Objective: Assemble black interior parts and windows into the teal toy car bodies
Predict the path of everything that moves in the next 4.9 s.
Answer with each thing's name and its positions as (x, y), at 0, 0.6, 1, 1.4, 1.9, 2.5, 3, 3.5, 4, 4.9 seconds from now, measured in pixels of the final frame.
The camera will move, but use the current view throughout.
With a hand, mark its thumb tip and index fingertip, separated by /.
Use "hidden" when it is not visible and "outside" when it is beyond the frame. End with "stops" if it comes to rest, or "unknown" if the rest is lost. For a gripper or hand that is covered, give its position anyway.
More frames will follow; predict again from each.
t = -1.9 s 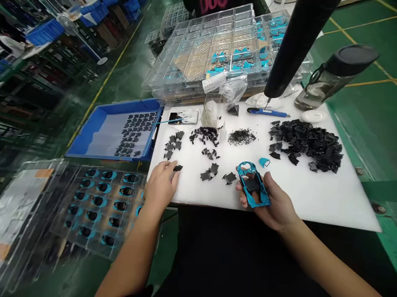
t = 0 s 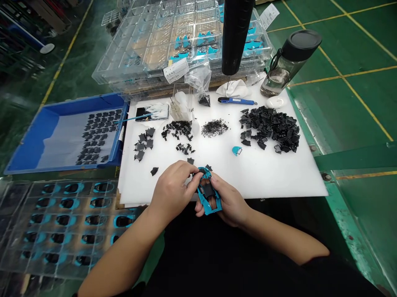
teal toy car body: (208, 191) (208, 193) (207, 194) (207, 195) (208, 191) (221, 187) (221, 182) (216, 182) stops
small white glue bottle: (195, 128) (195, 128) (195, 128) (195, 128) (195, 128) (195, 129) (181, 137) (185, 158) (195, 163) (191, 163)
left hand: (199, 172)/(198, 174) (199, 175)/(199, 174) (198, 176)/(202, 174) (198, 175)/(200, 174) (192, 168)/(201, 168) (194, 136)/(185, 125) (181, 138)/(180, 130) (190, 164)/(188, 153) (204, 172)/(202, 159) (200, 172)/(198, 156)
right hand: (209, 174)/(199, 182) (209, 176)/(196, 181) (208, 178)/(195, 183) (208, 178)/(196, 185) (209, 175)/(196, 175) (215, 165)/(209, 165) (217, 161)/(213, 163) (212, 164)/(209, 164) stops

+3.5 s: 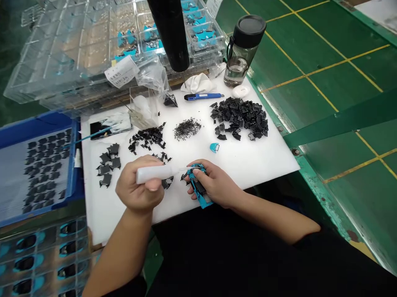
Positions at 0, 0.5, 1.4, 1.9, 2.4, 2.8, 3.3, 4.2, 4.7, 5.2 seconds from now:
small white glue bottle: (154, 173) (170, 175) (165, 177) (159, 178) (156, 178) (86, 175) (108, 108) (160, 157) (149, 155) (149, 155)
left hand: (159, 181)/(158, 166) (180, 184)/(176, 168) (174, 186)/(170, 167) (171, 187)/(165, 170) (168, 184)/(162, 168) (99, 172)/(91, 165) (128, 106)/(114, 101) (181, 148)/(180, 147) (171, 146)/(169, 146) (171, 146)/(170, 147)

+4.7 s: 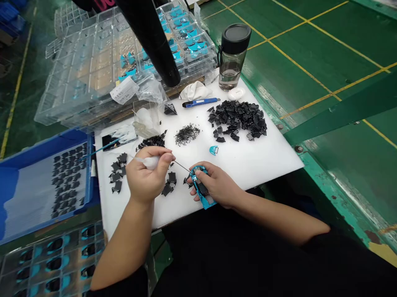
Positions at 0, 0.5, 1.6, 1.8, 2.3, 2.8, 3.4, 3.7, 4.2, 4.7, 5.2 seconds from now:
teal toy car body: (202, 187) (202, 188) (205, 187) (205, 186) (206, 187) (216, 175) (212, 179) (209, 182) (212, 184) (220, 182) (214, 176)
small white glue bottle: (150, 163) (150, 163) (120, 134) (158, 138) (167, 140) stops
thin blue brush: (105, 146) (105, 146) (105, 146) (105, 146) (105, 146) (105, 146) (105, 146) (105, 146) (99, 148) (79, 142) (36, 200)
left hand: (170, 153)/(168, 153) (170, 152)/(169, 153) (125, 130)/(125, 127) (161, 137)/(159, 136) (171, 142)/(158, 130) (83, 199)/(92, 199) (141, 198)/(136, 192) (115, 202)/(111, 198) (78, 149)/(86, 149) (58, 142)/(65, 144) outside
right hand: (191, 170)/(191, 171) (192, 170)/(191, 171) (194, 168)/(192, 170) (194, 169)/(192, 169) (194, 168)/(193, 169) (207, 155)/(206, 152) (205, 162)/(204, 159) (197, 169)/(199, 160) (199, 172)/(202, 162) (206, 164)/(203, 159) (206, 157)/(198, 159)

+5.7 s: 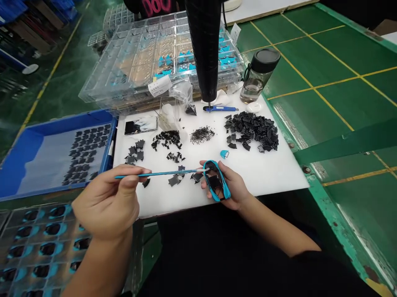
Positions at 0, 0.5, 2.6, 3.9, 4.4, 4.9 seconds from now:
teal toy car body: (216, 181) (215, 182) (217, 182) (261, 179) (242, 175) (226, 180)
thin blue brush: (160, 173) (173, 171) (77, 152) (135, 135) stops
small teal hood piece: (224, 154) (224, 154) (224, 154) (225, 154) (209, 162) (206, 157)
left hand: (138, 171)/(137, 168) (154, 168)/(152, 165) (44, 137)/(44, 154) (225, 157)/(226, 152) (205, 161)/(208, 160) (207, 156)/(205, 153)
right hand: (217, 161)/(201, 163) (215, 162)/(199, 164) (216, 161)/(202, 163) (270, 162)/(254, 155) (246, 156)/(230, 153) (227, 159)/(212, 160)

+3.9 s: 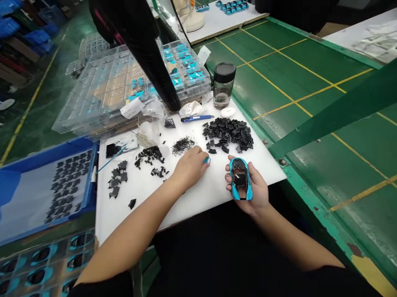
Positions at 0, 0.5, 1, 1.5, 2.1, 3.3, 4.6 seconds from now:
teal toy car body: (240, 179) (223, 178) (208, 186) (204, 192) (203, 195) (201, 186) (194, 193)
small teal hood piece: (207, 160) (192, 171) (185, 167) (194, 176) (194, 178) (194, 171) (185, 177)
left hand: (207, 163)/(207, 158) (188, 170)/(192, 169) (186, 166)/(185, 163) (193, 175)/(194, 177) (194, 176)/(194, 173) (163, 169)/(164, 171) (178, 189)/(184, 183)
right hand: (246, 161)/(230, 157) (224, 159)/(209, 159) (207, 165)/(193, 169) (201, 170)/(189, 177) (199, 173)/(188, 183) (201, 166)/(189, 168) (189, 174)/(178, 178)

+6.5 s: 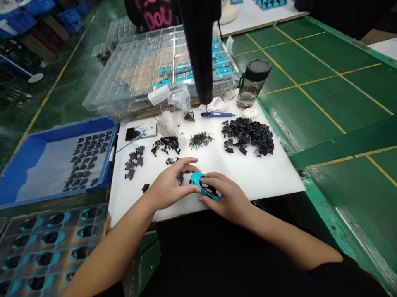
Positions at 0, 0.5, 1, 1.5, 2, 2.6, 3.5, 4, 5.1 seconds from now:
teal toy car body: (207, 186) (218, 179) (217, 174) (218, 174) (217, 174) (217, 167) (215, 174) stops
black hanging electric screwdriver: (200, 45) (174, 62) (141, 84) (160, 90) (170, 93) (123, 86) (166, 108) (189, 112) (164, 99)
right hand: (201, 198)/(198, 184) (221, 166)/(212, 170) (221, 164)/(213, 165) (221, 163)/(213, 164) (221, 162)/(213, 164) (213, 170)/(213, 165) (204, 152)/(204, 153) (216, 145)/(212, 145) (210, 158)/(207, 158)

